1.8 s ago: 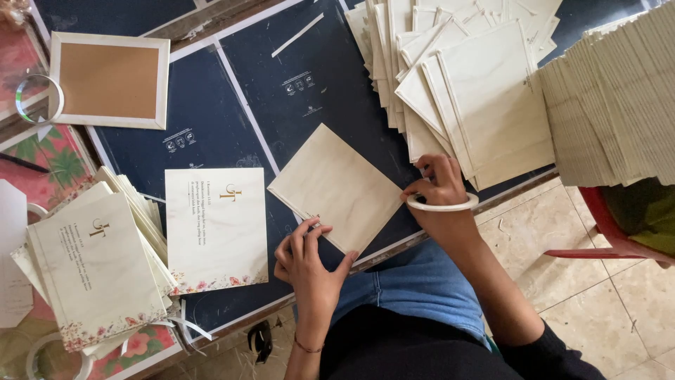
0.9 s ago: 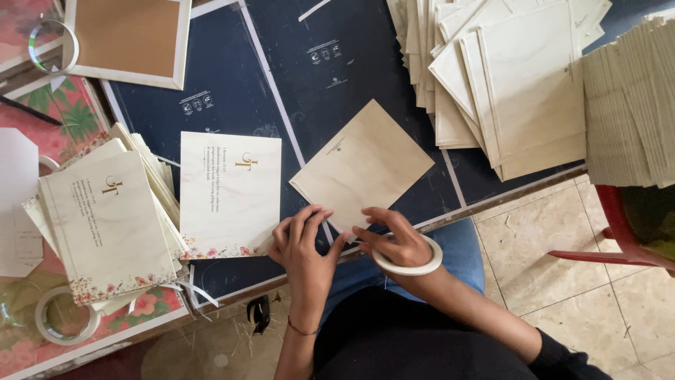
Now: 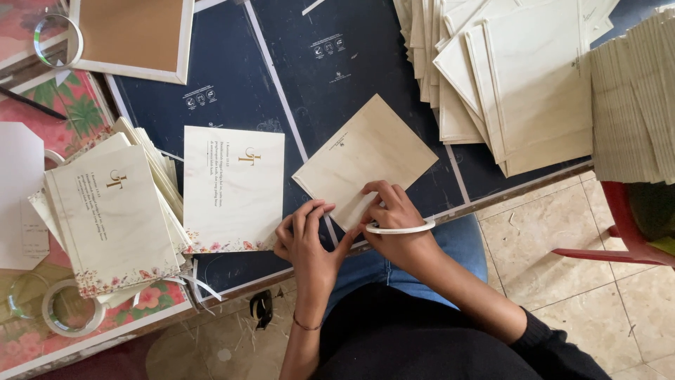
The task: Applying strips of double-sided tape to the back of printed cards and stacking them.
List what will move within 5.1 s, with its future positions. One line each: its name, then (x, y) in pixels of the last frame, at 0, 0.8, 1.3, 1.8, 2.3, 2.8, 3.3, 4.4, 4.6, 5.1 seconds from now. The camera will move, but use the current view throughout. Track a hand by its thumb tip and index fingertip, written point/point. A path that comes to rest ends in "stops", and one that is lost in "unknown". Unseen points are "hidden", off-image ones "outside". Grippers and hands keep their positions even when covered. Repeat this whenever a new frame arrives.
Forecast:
white double-sided tape roll: (401, 225) (419, 220) (483, 165) (443, 215) (461, 213) (477, 260) (504, 250) (479, 229) (442, 235) (413, 246)
cream printed invitation card: (365, 165) (366, 166) (363, 166) (346, 171) (342, 173) (345, 173) (404, 199) (534, 92) stops
cream printed invitation card: (233, 190) (233, 190) (233, 190) (233, 190) (233, 190) (233, 190) (233, 193) (374, 185) stops
left hand: (358, 228)/(334, 206) (359, 229)/(336, 211) (354, 233)/(334, 213) (331, 214)/(313, 198) (397, 203)/(390, 176) (404, 200)/(387, 170) (301, 204)/(256, 184) (398, 234)/(384, 217) (352, 235)/(348, 236) (351, 245)/(351, 238)
right hand: (364, 226)/(370, 225) (374, 212)/(373, 210) (435, 152)/(440, 152) (413, 201)/(410, 204) (420, 199)/(419, 192) (430, 236)/(436, 236) (455, 231)/(465, 223) (428, 205)/(430, 200) (391, 225)/(395, 225) (364, 244)/(366, 244)

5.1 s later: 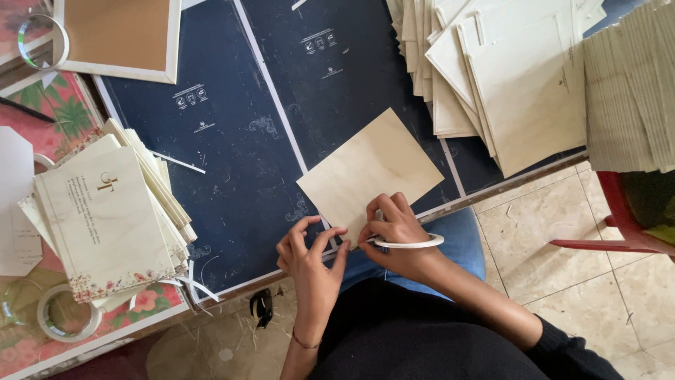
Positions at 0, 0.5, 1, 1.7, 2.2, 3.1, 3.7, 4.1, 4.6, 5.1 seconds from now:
white double-sided tape roll: (408, 241) (443, 220) (487, 189) (412, 238) (430, 246) (459, 209) (479, 198) (405, 247) (397, 258) (398, 248)
cream printed invitation card: (370, 177) (369, 179) (369, 179) (377, 154) (375, 155) (372, 154) (373, 157) (365, 159) (360, 168) (362, 170)
left hand: (347, 242)/(346, 235) (355, 242)/(345, 237) (356, 243)/(345, 237) (362, 210)/(361, 205) (369, 218)/(355, 201) (374, 227)/(353, 203) (369, 224)/(352, 204) (351, 215)/(337, 204) (337, 229)/(322, 215) (337, 237)/(321, 216)
right hand: (360, 241)/(362, 241) (396, 214)/(398, 207) (440, 173)/(446, 170) (372, 216)/(377, 220) (383, 227)/(381, 214) (414, 199)/(421, 195) (442, 180)/(447, 181) (358, 229)/(364, 231) (353, 245)/(344, 232) (350, 240)/(353, 236)

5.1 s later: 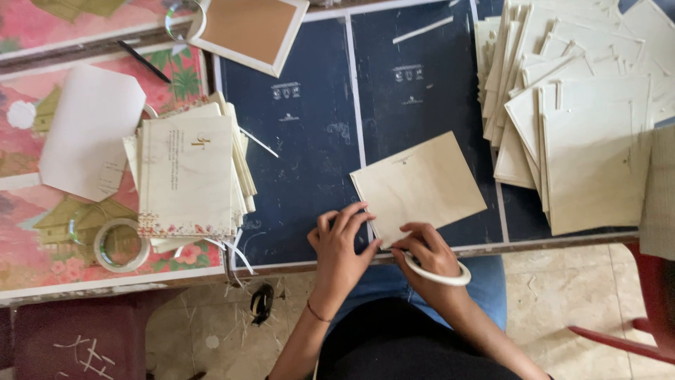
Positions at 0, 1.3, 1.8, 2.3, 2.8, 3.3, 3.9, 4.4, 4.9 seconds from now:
white double-sided tape roll: (438, 269) (538, 225) (524, 226) (445, 258) (454, 261) (446, 242) (507, 210) (469, 241) (472, 244)
cream printed invitation card: (419, 190) (425, 187) (426, 186) (417, 169) (408, 171) (406, 171) (408, 173) (390, 177) (390, 180)
left hand: (381, 244)/(372, 220) (384, 247)/(376, 222) (384, 243)/(376, 220) (407, 226)/(400, 217) (400, 239)/(385, 218) (399, 239)/(384, 218) (398, 239)/(386, 220) (353, 232)/(346, 218) (420, 228)/(419, 209)
right hand: (394, 249)/(397, 247) (489, 204)/(498, 203) (494, 200)/(495, 205) (409, 237)/(415, 240) (413, 238)/(412, 228) (406, 230)/(413, 228) (466, 195)/(469, 196) (436, 225)/(439, 227) (436, 229)/(438, 226)

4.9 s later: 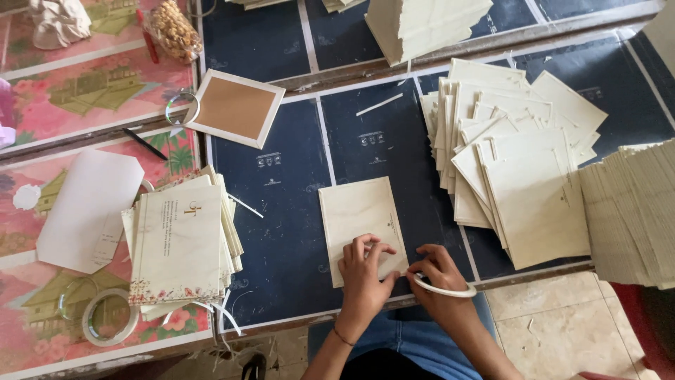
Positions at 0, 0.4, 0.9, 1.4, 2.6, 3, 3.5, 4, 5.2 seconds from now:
white double-sided tape roll: (444, 285) (453, 292) (454, 296) (464, 326) (602, 256) (539, 282) (438, 298) (442, 298) (399, 302)
cream printed invitation card: (363, 231) (364, 232) (364, 231) (364, 228) (539, 195) stops
cream printed invitation card: (177, 244) (177, 244) (177, 244) (177, 244) (231, 218) (354, 217) (371, 235) stops
left hand: (396, 274)/(392, 256) (401, 271)/(390, 254) (403, 271)/(391, 253) (405, 270)/(387, 248) (231, 265)/(226, 250) (331, 242)/(314, 225) (352, 252)/(327, 227) (366, 260)/(343, 234) (353, 289)/(346, 272)
right hand: (410, 274)/(412, 271) (416, 275)/(419, 272) (418, 276)/(420, 272) (423, 299)/(422, 296) (551, 222)/(591, 209) (496, 234)/(500, 228) (400, 282)/(396, 274) (402, 277)/(397, 275) (358, 288)/(361, 288)

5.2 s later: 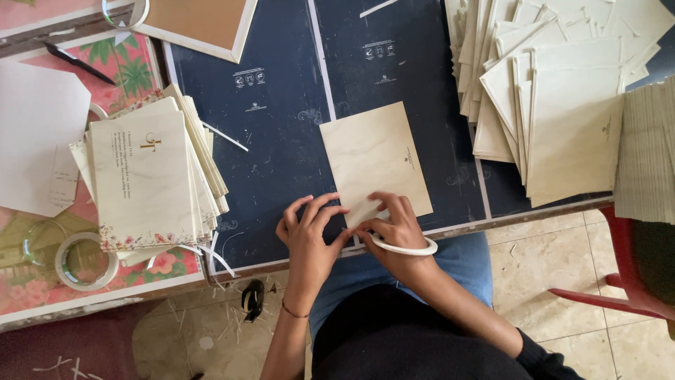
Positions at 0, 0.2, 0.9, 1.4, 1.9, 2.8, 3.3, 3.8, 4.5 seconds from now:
white double-sided tape roll: (405, 244) (424, 246) (421, 252) (485, 229) (484, 221) (423, 253) (415, 230) (461, 210) (494, 190)
left hand: (355, 230)/(346, 213) (354, 231)/(348, 215) (365, 231)/(362, 223) (367, 239)/(357, 223) (368, 239)/(358, 223) (364, 228)/(352, 209) stops
right hand: (360, 229)/(363, 229) (380, 221)/(383, 221) (375, 234)/(376, 232) (438, 208)/(443, 204) (443, 201)/(450, 203) (379, 233)/(373, 220) (375, 223)/(383, 221) (412, 200)/(418, 196) (459, 166)/(462, 169)

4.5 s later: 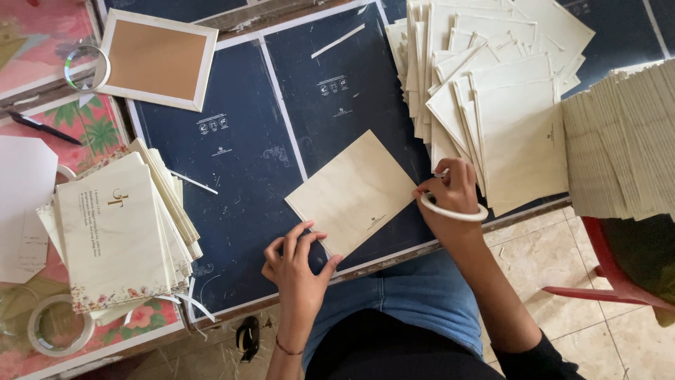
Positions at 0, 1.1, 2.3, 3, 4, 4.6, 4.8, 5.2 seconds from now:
white double-sided tape roll: (455, 206) (406, 276) (453, 222) (386, 273) (392, 261) (480, 223) (474, 222) (447, 247)
cream printed invitation card: (352, 196) (345, 198) (347, 196) (368, 199) (369, 201) (369, 202) (368, 203) (346, 206)
left hand: (339, 258)/(327, 242) (349, 261)/(330, 236) (355, 262)/(332, 237) (338, 247)/(329, 240) (348, 264)/(328, 236) (348, 263)/(329, 238) (347, 263)/(330, 239) (316, 253)/(297, 229)
right hand: (419, 187)/(422, 189) (362, 261)/(361, 255) (409, 213)/(417, 212) (345, 261)/(351, 263) (355, 253)/(361, 253) (437, 207)/(445, 206) (435, 209)/(441, 207) (413, 235)/(415, 233)

